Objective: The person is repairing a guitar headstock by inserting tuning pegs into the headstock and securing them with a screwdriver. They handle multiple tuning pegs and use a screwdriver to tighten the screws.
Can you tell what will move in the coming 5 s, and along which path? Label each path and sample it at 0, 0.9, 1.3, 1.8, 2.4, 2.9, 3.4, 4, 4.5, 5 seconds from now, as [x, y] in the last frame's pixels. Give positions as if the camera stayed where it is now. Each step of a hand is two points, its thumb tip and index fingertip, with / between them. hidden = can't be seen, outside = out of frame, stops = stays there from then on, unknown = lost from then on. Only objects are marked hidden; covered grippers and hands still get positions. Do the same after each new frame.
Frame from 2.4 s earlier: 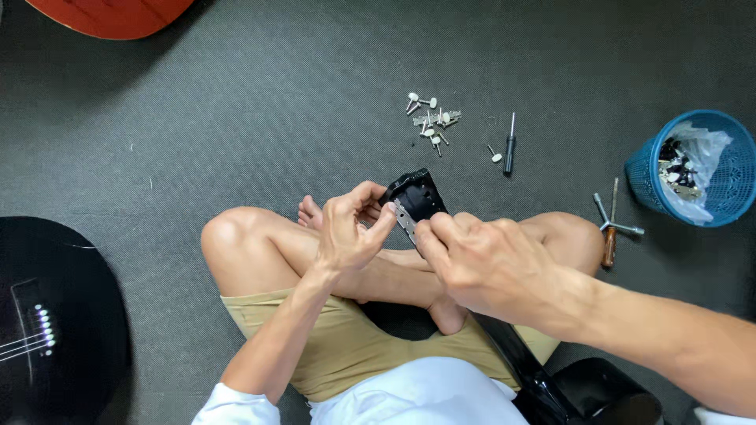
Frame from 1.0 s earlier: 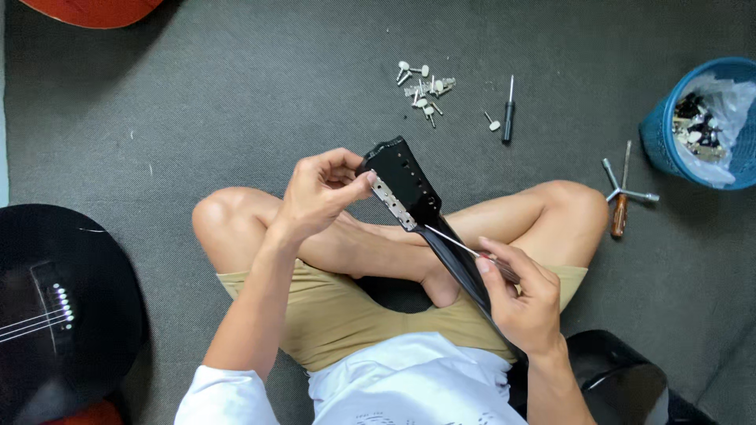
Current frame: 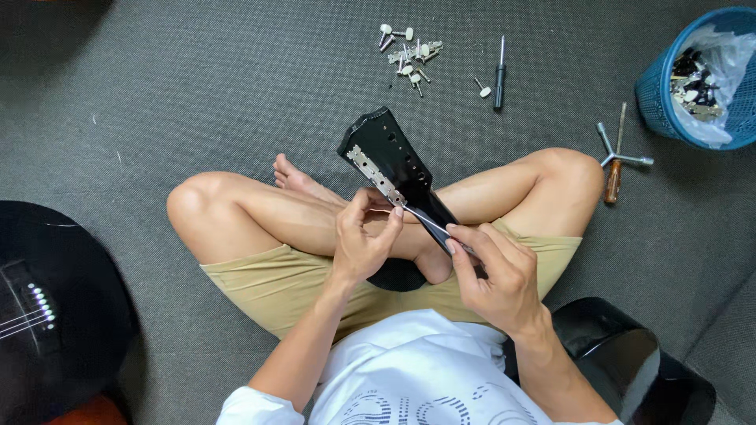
red-handled screwdriver: [455, 240] [424, 236] [417, 222] [417, 219] [411, 229] [425, 235] [411, 232] [421, 232] [422, 221] [415, 224]
left hand: [398, 208]/[390, 203] [396, 207]/[390, 198] [405, 206]/[400, 185] [400, 209]/[394, 188] [395, 208]/[391, 189] [395, 209]/[392, 194] [394, 210]/[390, 195] [396, 205]/[392, 191] [393, 203]/[389, 188] [396, 201]/[393, 184]
right hand: [452, 240]/[446, 231] [439, 252]/[426, 238] [447, 249]/[437, 232] [433, 232]/[423, 224] [439, 256]/[418, 235] [430, 243]/[428, 233] [439, 255]/[424, 242] [445, 253]/[439, 238] [431, 232]/[425, 226] [446, 251]/[432, 236]

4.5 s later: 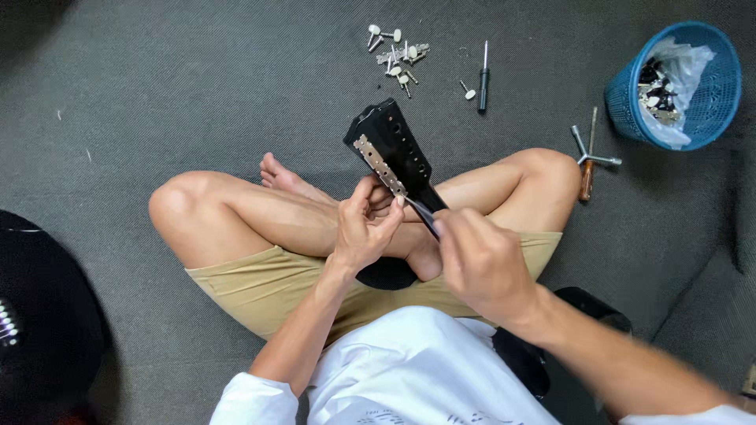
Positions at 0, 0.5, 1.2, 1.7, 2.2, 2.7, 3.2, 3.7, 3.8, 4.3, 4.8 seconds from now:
red-handled screwdriver: [429, 215] [426, 217] [425, 216] [433, 219] [420, 211] [441, 217] [421, 212] [430, 215] [448, 228] [421, 216] [419, 212]
right hand: [439, 226]/[432, 221] [457, 243]/[442, 229] [442, 234]/[430, 225] [460, 239]/[451, 226] [449, 239]/[439, 228] [454, 238]/[456, 235] [457, 237]/[446, 233] [440, 230]/[433, 225] [447, 242]/[449, 223] [454, 246]/[452, 240] [451, 238]/[433, 229]

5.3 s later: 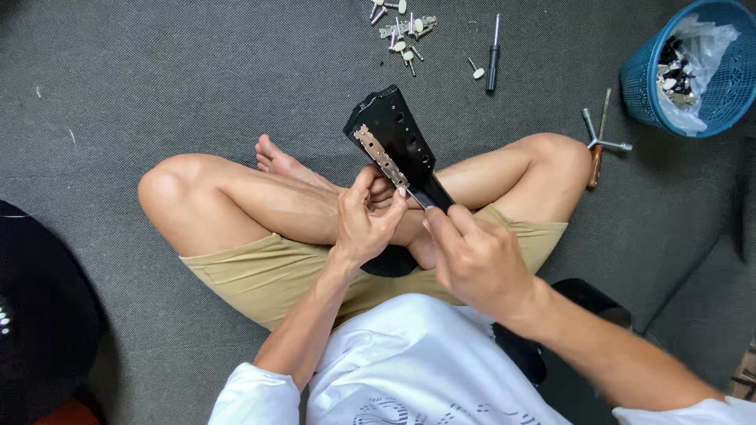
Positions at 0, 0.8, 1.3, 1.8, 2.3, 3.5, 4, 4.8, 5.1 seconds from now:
black guitar under repair: [421, 172] [425, 175] [423, 170] [420, 175] [424, 172] [414, 179] [413, 182] [407, 183] [411, 178]
red-handled screwdriver: [422, 207] [506, 212] [501, 214] [494, 209] [524, 202] [416, 19] [386, 25] outside [510, 4]
metal tuner mounting plate: [408, 27] [408, 27] [408, 27] [408, 27] [408, 27] [408, 27] [418, 22] [438, 12] [453, 47]
left hand: [396, 190]/[392, 181] [409, 195]/[399, 171] [406, 188]/[397, 176] [408, 194]/[399, 174] [383, 151]/[378, 157] [319, 118]/[340, 120] [328, 122]/[340, 121] [326, 140]/[336, 140] [326, 137]/[338, 132]
right hand: [436, 231]/[427, 218] [512, 213]/[503, 201] [498, 214]/[495, 206] [504, 208]/[493, 197] [527, 213]/[517, 178] [415, 26]/[412, 21] [387, 30]/[388, 17] outside [467, 8]/[474, 16]

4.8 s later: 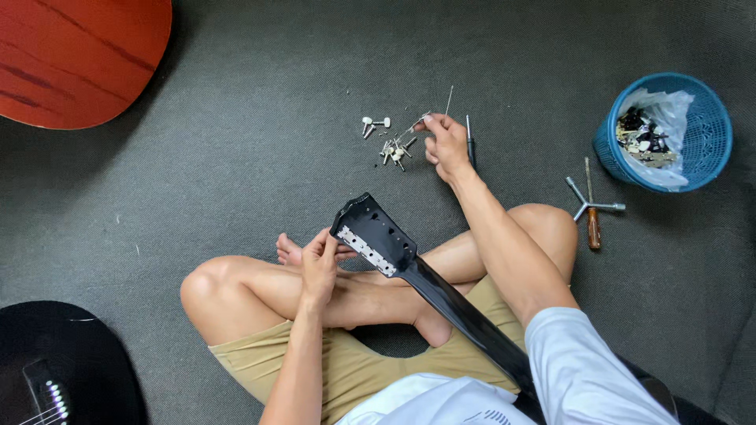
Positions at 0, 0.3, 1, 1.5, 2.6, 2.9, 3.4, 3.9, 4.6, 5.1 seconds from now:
red-handled screwdriver: [445, 116] [453, 124] [408, 207] [441, 169] [433, 162] [428, 151] [468, 227] [453, 338] [451, 333] [514, 209]
metal tuner mounting plate: [409, 130] [416, 158] [381, 215] [428, 194] [418, 181] [417, 179] [422, 188] stops
small screw: hidden hidden hidden hidden hidden hidden hidden [389, 289] [400, 280] [512, 174]
left hand: [333, 235]/[342, 234] [329, 234]/[340, 229] [392, 238]/[348, 209] [320, 218]/[335, 201] [355, 82]/[349, 87] [349, 92]/[354, 98] [326, 185]/[327, 182] [391, 293]/[396, 288] [394, 288]/[399, 289] [315, 203]/[314, 203]
right hand: [427, 117]/[424, 119] [420, 131]/[428, 134] [374, 217]/[371, 208] [414, 175]/[415, 176] [417, 159]/[418, 171] [419, 152]/[415, 163] [434, 218]/[416, 187] [428, 324]/[423, 287] [424, 310]/[409, 285] [516, 203]/[515, 176]

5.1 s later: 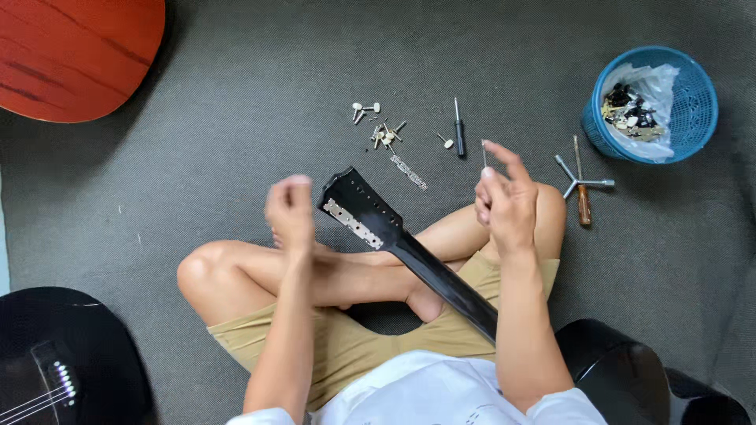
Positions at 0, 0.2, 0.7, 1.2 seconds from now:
red-handled screwdriver: [487, 177] [469, 180] [470, 177] [477, 180]
metal tuner mounting plate: [409, 171] [409, 171] [405, 175] [273, 214]
small screw: [483, 143] [466, 154] [466, 151] [473, 153]
left hand: [300, 181]/[299, 181] [386, 168]/[379, 173] [390, 161]/[384, 168] [251, 205]/[220, 196]
right hand: [488, 171]/[485, 145] [469, 173]/[467, 152] [471, 174]/[468, 153] [476, 175]/[476, 153]

